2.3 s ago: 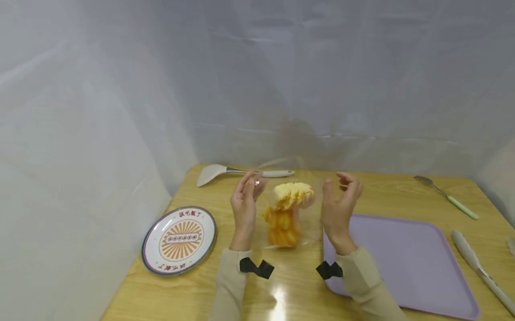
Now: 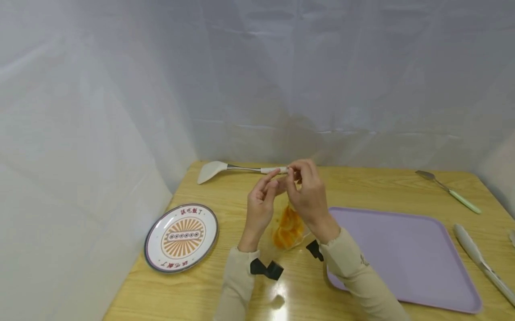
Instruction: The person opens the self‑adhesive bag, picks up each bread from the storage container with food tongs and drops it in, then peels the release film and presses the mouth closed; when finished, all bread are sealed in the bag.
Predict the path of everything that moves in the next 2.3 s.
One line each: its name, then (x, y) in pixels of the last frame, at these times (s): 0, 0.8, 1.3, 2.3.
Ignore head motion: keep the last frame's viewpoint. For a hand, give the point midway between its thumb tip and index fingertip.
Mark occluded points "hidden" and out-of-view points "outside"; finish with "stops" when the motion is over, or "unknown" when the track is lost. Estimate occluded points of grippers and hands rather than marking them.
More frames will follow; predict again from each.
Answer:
clear plastic bag of bread: (288, 225) (282, 218) (280, 216) (279, 214)
thin clear release film strip: hidden (296, 177) (306, 178) (318, 180)
left hand: (272, 176) (248, 176) (241, 177) (238, 178)
right hand: (282, 169) (308, 168) (331, 166) (319, 181)

